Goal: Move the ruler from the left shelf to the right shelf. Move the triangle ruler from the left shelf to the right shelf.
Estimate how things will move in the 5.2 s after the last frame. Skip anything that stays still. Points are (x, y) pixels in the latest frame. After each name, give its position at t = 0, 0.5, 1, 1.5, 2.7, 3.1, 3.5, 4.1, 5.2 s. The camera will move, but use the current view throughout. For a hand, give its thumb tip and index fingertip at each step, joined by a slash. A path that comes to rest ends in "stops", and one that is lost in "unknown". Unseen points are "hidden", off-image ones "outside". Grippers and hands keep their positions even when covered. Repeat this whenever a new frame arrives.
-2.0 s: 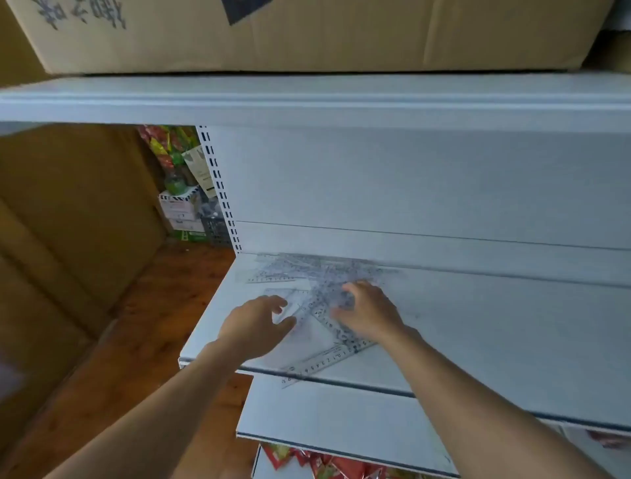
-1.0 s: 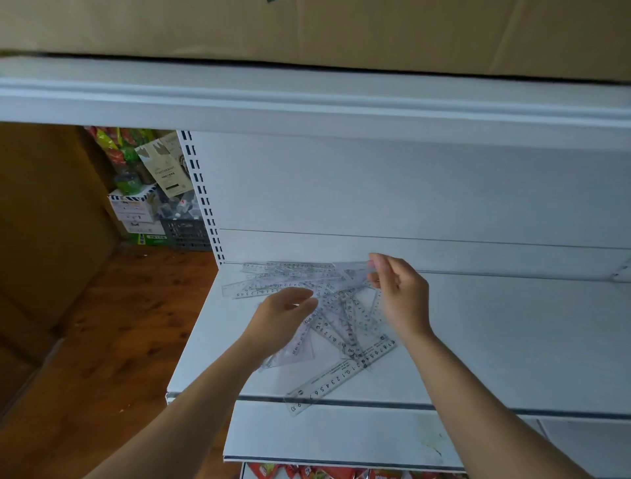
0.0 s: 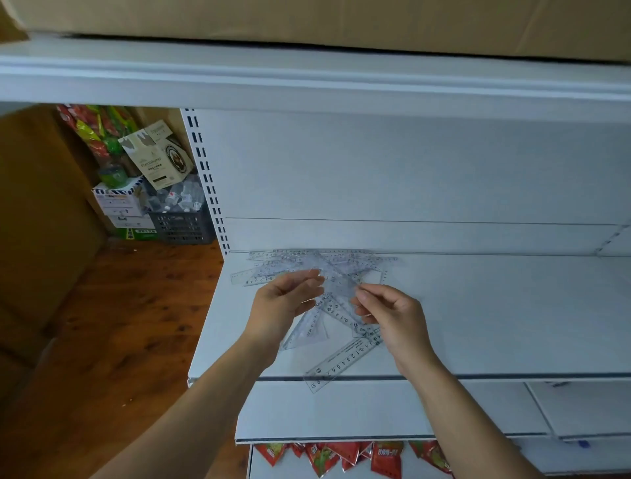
clear tinted triangle ruler: (336, 282) (367, 306) (576, 365) outside outside outside outside outside outside
left hand: (314, 280)/(317, 270) (348, 271)/(352, 298) (579, 357)/(585, 342) outside outside outside outside outside outside
right hand: (360, 294)/(356, 286) (397, 324)/(391, 321) outside outside outside outside outside outside outside

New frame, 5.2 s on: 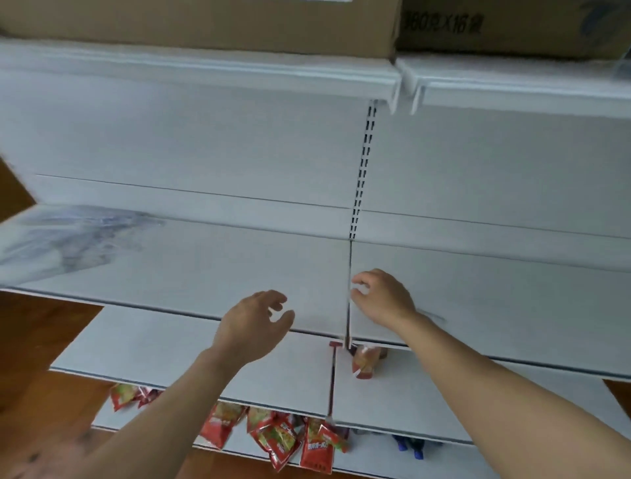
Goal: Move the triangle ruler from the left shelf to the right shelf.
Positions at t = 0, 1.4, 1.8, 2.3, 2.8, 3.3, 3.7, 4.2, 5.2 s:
clear triangle ruler: hidden hidden (73, 222) (26, 219) (27, 230) (62, 248) (150, 311) (328, 437) (467, 285)
left hand: (293, 307)/(288, 294) (41, 240)/(45, 236) (49, 234)/(60, 228) (19, 222)/(21, 220) (14, 223)/(29, 220) (56, 237)/(64, 237) (144, 293)/(143, 299) (316, 408)/(332, 396) (455, 298)/(456, 268)
right hand: (354, 286)/(351, 278) (69, 251)/(92, 245) (49, 217)/(91, 206) (25, 210)/(39, 206) (33, 240)/(27, 237) (70, 261)/(67, 256) (165, 319)/(163, 317) (357, 467)/(345, 464) (498, 294)/(491, 298)

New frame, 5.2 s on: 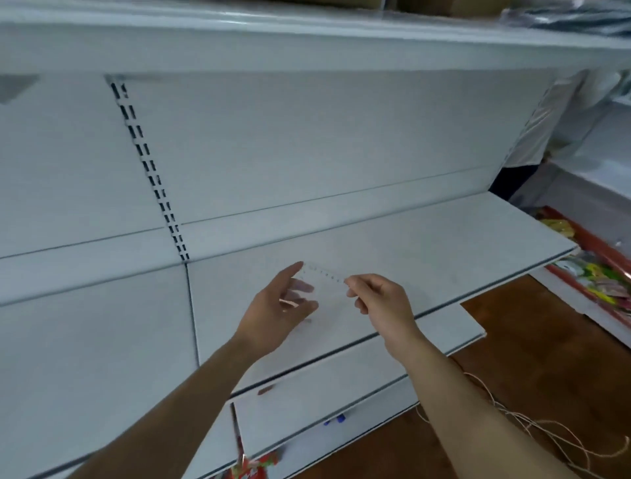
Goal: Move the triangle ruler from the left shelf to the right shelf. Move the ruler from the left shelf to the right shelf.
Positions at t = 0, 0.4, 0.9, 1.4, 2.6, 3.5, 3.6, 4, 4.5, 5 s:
clear triangle ruler: (320, 281) (267, 274) (254, 287) (252, 288) hidden hidden hidden hidden hidden hidden
left hand: (313, 301)/(305, 266) (260, 289)/(244, 267) (248, 295)/(230, 276) (248, 296)/(228, 276) (44, 443)/(27, 416) unknown
right hand: (351, 279)/(346, 285) (296, 281)/(294, 269) (284, 291)/(283, 280) (283, 288)/(280, 278) (169, 323)/(166, 305) outside outside outside outside outside

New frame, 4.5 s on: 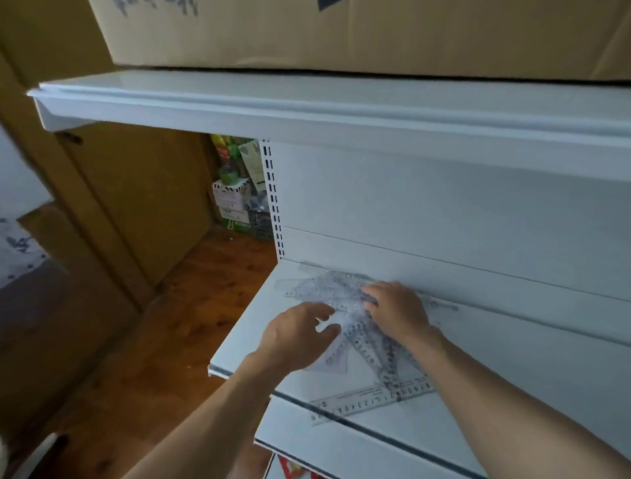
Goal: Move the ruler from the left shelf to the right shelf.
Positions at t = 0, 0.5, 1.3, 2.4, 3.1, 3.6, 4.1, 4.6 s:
purple-tinted straight ruler: (350, 289) (346, 278) outside hidden hidden hidden outside outside
left hand: (342, 318)/(336, 304) (330, 305)/(327, 289) (535, 376)/(544, 368) outside outside outside outside outside
right hand: (371, 298)/(369, 299) (380, 298)/(378, 292) outside unknown

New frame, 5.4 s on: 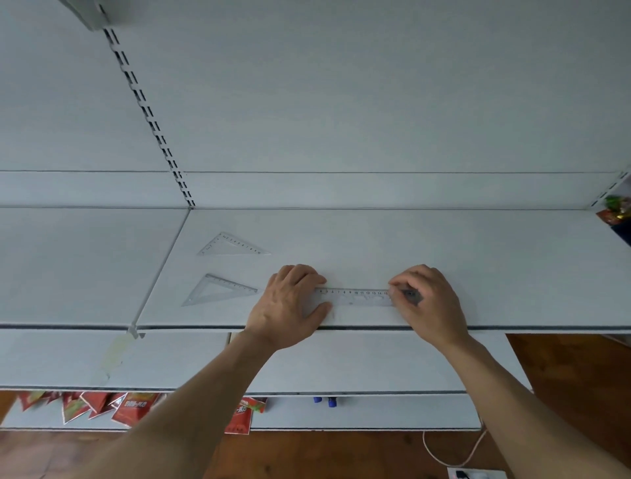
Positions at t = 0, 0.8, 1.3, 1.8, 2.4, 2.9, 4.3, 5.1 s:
clear straight ruler with black numbers: hidden outside outside outside outside outside outside (194, 349)
left hand: (328, 303)/(321, 284) outside outside outside outside outside outside (104, 391)/(102, 381)
right hand: (394, 290)/(393, 290) (47, 279)/(55, 261) outside outside outside outside outside (153, 465)/(161, 455)

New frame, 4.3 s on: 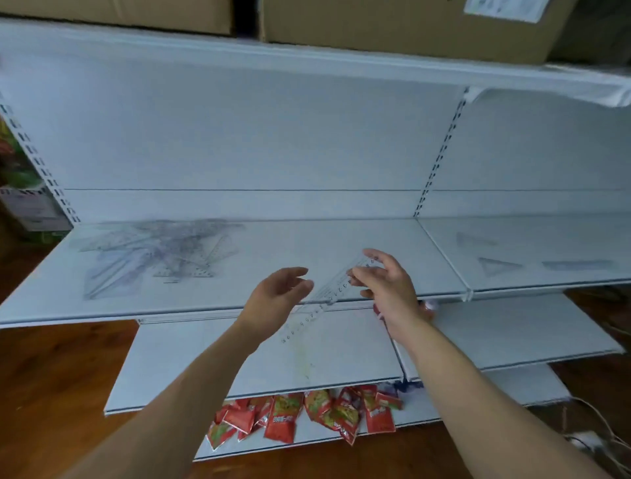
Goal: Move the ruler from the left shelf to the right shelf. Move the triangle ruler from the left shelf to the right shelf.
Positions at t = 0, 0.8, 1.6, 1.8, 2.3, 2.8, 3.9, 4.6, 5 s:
clear straight ruler with black numbers: (330, 297) (555, 291) (609, 249) (580, 242) (533, 245) (528, 251) (515, 246) (515, 246) hidden
left hand: (311, 281)/(311, 272) (587, 297)/(587, 291) (606, 229)/(604, 222) (586, 229)/(582, 218) (547, 241)/(541, 230) (541, 244)/(531, 235) (560, 244)/(544, 237) (444, 325)/(409, 316) (335, 352)/(304, 343)
right hand: (355, 268)/(361, 251) outside/(619, 332) outside outside (596, 241)/(587, 233) (590, 242)/(579, 237) (570, 234)/(559, 227) (443, 271)/(424, 258) (340, 281)/(324, 269)

